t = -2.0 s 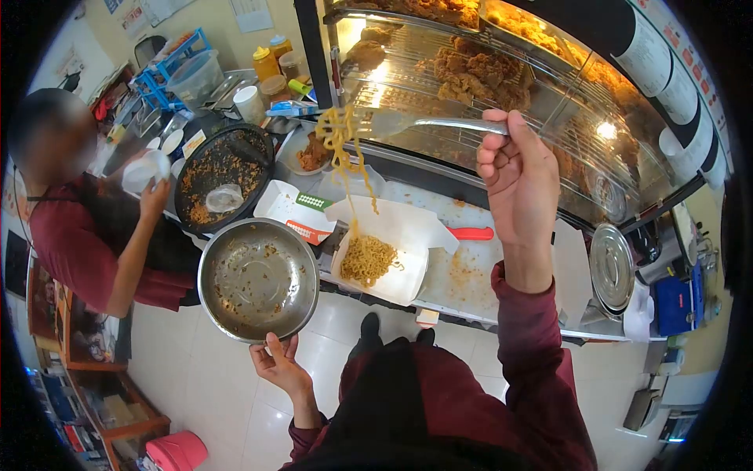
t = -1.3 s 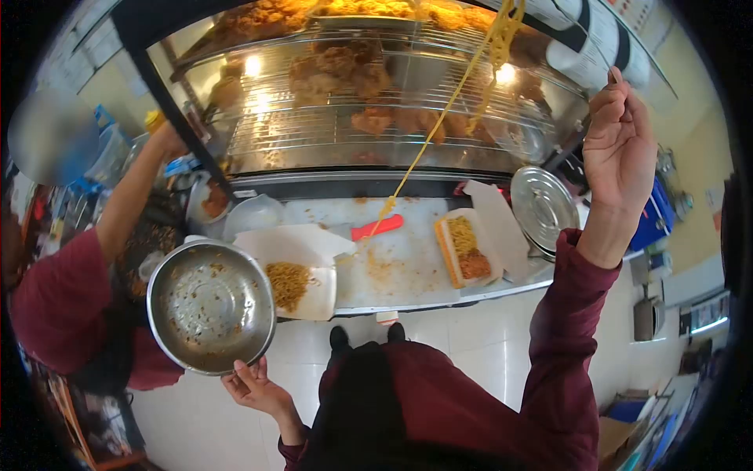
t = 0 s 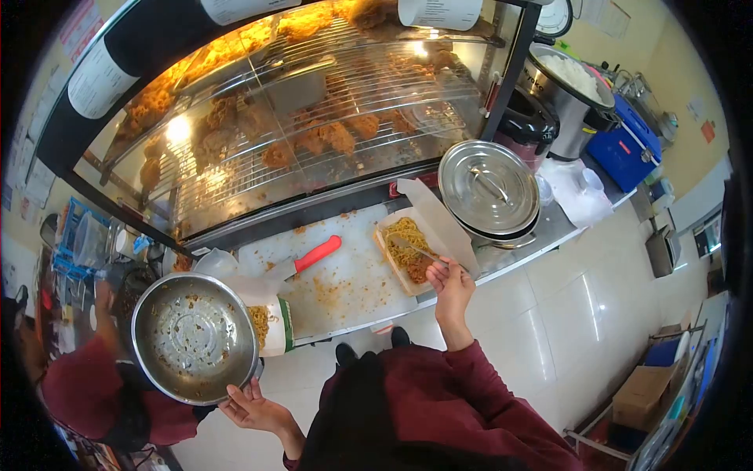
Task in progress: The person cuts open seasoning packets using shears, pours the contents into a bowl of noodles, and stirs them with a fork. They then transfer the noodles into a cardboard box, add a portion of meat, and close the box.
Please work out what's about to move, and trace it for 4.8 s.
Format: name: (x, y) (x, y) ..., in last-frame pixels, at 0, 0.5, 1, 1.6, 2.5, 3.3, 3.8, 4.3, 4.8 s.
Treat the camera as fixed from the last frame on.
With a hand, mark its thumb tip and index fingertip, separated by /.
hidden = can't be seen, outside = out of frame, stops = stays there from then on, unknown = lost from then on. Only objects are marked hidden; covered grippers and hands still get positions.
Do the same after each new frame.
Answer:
stainless steel bowl: (194, 338) (228, 317) (307, 284) (435, 294) (541, 226) stops
metal fork: (420, 251) (429, 242) (425, 258) (500, 310) (549, 228) (549, 228) (549, 228) hidden hidden
cardboard box of noodles and meat: (412, 251) (412, 251) (412, 251) (412, 251) (412, 251) (418, 252) (427, 267) (427, 280) (291, 343)
left hand: (227, 390)/(229, 390) (254, 380)/(250, 373) (305, 344)/(303, 346) (383, 330)/(381, 329) (481, 292)/(484, 300) (392, 228)/(395, 223) (395, 251)/(394, 244) (390, 274)/(384, 260) (243, 376)/(239, 350)
right hand: (454, 260)/(442, 257) (442, 240)/(440, 234) (432, 263)/(432, 254) (515, 312)/(510, 301) (575, 239)/(570, 241) (455, 262)/(454, 264) (467, 278)/(467, 276) (454, 271)/(452, 259) (312, 285)/(302, 273)

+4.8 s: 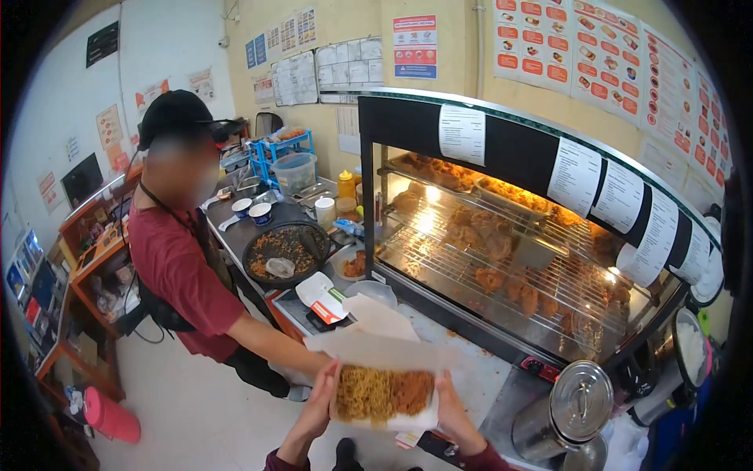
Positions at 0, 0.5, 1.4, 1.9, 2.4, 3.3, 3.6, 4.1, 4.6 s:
cardboard box of noodles and meat: (385, 394) (344, 262) (287, 297) (260, 266) (253, 228) (250, 215) (242, 219) (221, 201) (229, 211)
left hand: (330, 378)/(339, 360) (291, 410)/(317, 414) (253, 289)/(272, 291) (240, 273)/(250, 273) (232, 227)/(241, 231) (235, 217)/(243, 219) (223, 220)/(235, 225) (200, 205)/(212, 205) (208, 208)/(209, 216)
right hand: (442, 377)/(435, 363) (389, 255)/(385, 251) (319, 283)/(322, 282) (282, 252)/(284, 249) (280, 219)/(289, 225) (294, 240)/(297, 240) (284, 239)/(290, 239) (301, 266)/(317, 272) (291, 282)/(303, 288)

